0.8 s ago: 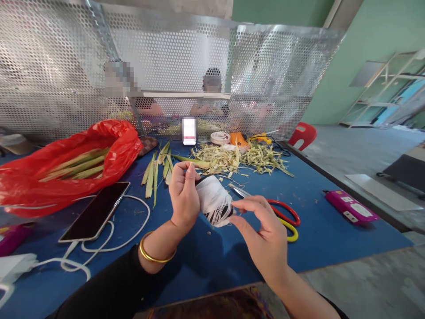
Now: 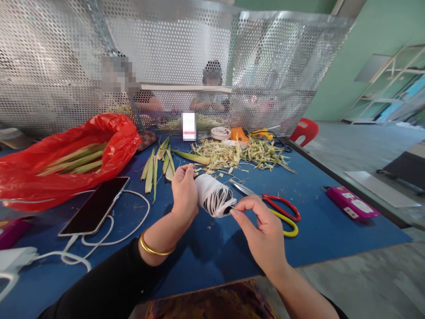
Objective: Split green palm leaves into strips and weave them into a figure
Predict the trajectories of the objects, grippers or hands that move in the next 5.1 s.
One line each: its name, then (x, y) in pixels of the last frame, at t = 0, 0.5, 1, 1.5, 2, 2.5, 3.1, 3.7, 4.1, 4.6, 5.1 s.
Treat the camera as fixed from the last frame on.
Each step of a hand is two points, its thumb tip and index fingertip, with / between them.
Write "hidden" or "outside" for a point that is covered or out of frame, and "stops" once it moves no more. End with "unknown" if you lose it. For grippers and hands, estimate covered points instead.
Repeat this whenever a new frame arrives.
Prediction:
spool of white string: (214, 195) (215, 198) (218, 201) (222, 204) (225, 192) (223, 198) (224, 201) (222, 205) (225, 208) (220, 205) (222, 207)
left hand: (193, 164)/(194, 170) (198, 172)/(199, 174) (205, 177)/(205, 180) (217, 185)/(217, 187) (203, 177)/(205, 180) (201, 170)/(202, 173) (204, 170)/(205, 171) (207, 171)/(209, 173) (208, 173)/(211, 176) stops
right hand: (235, 209)/(237, 216) (242, 200)/(242, 206) (232, 197)/(229, 186) (233, 187)/(220, 193) (247, 177)/(216, 187) (254, 188)/(242, 183) (235, 201)/(236, 202) (233, 204)/(236, 212) (235, 200)/(235, 209) (227, 209)/(228, 221) (242, 200)/(243, 210)

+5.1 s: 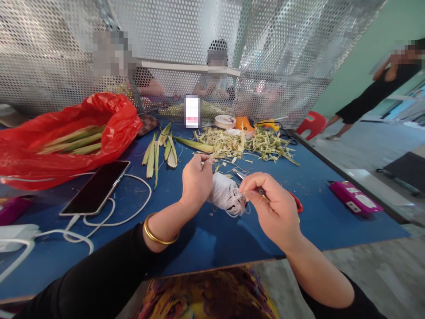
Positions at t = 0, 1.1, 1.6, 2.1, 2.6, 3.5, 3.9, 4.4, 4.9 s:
spool of white string: (226, 194) (213, 173) (224, 181) (265, 168) (278, 166) (291, 162) stops
left hand: (210, 160)/(212, 164) (202, 156)/(202, 157) (221, 161)/(221, 162) (254, 156)/(263, 153) unknown
right hand: (248, 188)/(250, 197) (276, 252)/(274, 262) (386, 144)/(403, 141) (296, 176)/(304, 144) (302, 166)/(306, 163) (328, 156)/(319, 153) (306, 189)/(293, 181) (278, 234)/(274, 214) (286, 204)/(273, 187)

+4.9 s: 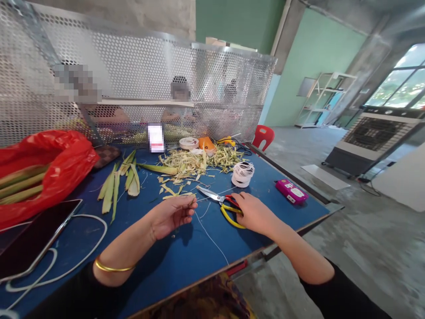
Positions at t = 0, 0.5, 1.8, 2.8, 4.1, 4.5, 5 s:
scissors with red and yellow handles: (224, 202) (252, 227) (236, 206) stops
woven palm leaf figure: (174, 194) (174, 194) (174, 194) (174, 194) (167, 187) (169, 193) (172, 193)
cut piece of white string: hidden hidden (169, 224) (155, 231) (154, 233) (155, 235) (157, 235)
left hand: (195, 200)/(195, 202) (195, 198)/(196, 203) (156, 192)/(155, 192) (143, 205)/(139, 209) (162, 192)/(163, 197) (175, 201)/(180, 201) (175, 203)/(181, 199)
right hand: (243, 212)/(231, 198) (260, 251)/(245, 219) (206, 210)/(203, 205) (184, 196)/(185, 201) (180, 185)/(180, 190) (173, 200)/(169, 200) (177, 196)/(178, 200)

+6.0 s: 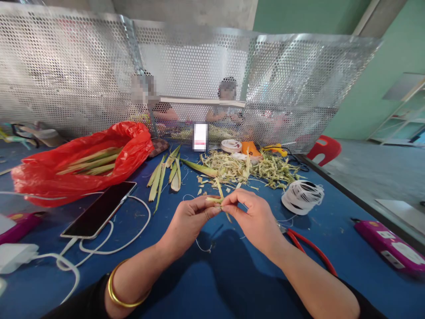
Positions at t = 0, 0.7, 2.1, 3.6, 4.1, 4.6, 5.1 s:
woven palm leaf figure: (219, 200) (221, 204) (219, 207) (219, 210) (219, 208) stops
left hand: (222, 208)/(227, 208) (221, 205)/(221, 199) (221, 210)/(218, 208) (222, 209)/(223, 212) (223, 208)/(220, 210) stops

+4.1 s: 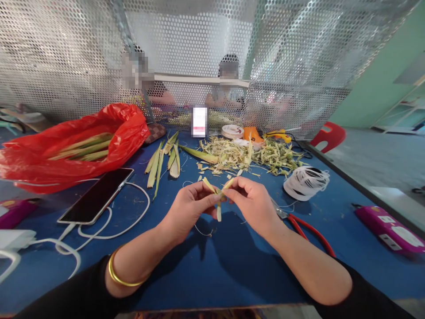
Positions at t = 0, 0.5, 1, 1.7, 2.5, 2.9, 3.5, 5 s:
woven palm leaf figure: (219, 194) (218, 193) (216, 195) (214, 200) (212, 198) (184, 167) (192, 183) (203, 193)
cut piece of white string: (201, 232) (202, 232) (200, 230) (199, 231) (198, 231) (190, 220) (192, 224) (219, 197)
left hand: (223, 194)/(221, 196) (222, 199)/(219, 194) (220, 196)/(220, 196) (220, 197)/(220, 199) (220, 198)/(222, 205) (186, 167)/(190, 172) (199, 180)/(203, 186) (206, 189)/(207, 194)
right hand: (224, 190)/(225, 197) (227, 193)/(226, 198) (224, 194)/(224, 199) (226, 197)/(222, 204) (224, 197)/(220, 204) (209, 208)/(215, 197) (214, 200)/(218, 205) (213, 201)/(210, 194)

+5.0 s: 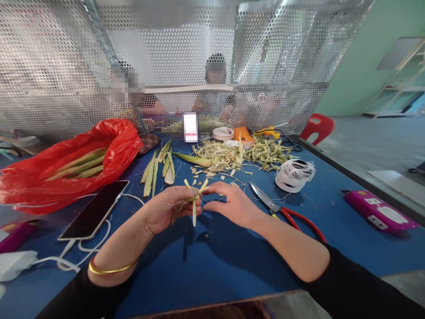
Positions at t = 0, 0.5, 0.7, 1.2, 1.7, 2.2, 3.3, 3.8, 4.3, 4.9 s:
woven palm leaf figure: (195, 196) (199, 197) (203, 206) (204, 195) (204, 199) (203, 192) (208, 202) (201, 191) (209, 207) (196, 190)
left hand: (198, 193)/(199, 197) (206, 195)/(204, 198) (209, 208)/(211, 215) (205, 196)/(206, 197) (207, 208)/(208, 215) (203, 194)/(204, 196) (209, 211)/(209, 221) (204, 189)/(205, 193) (213, 217)/(214, 223) (204, 193)/(205, 196)
right hand: (206, 202)/(203, 196) (217, 196)/(218, 202) (217, 196)/(217, 201) (209, 198)/(211, 204) (217, 200)/(214, 209) (209, 203)/(212, 209) (214, 198)/(216, 205) (212, 192)/(216, 198) (216, 199)/(216, 209) (211, 201)/(210, 209)

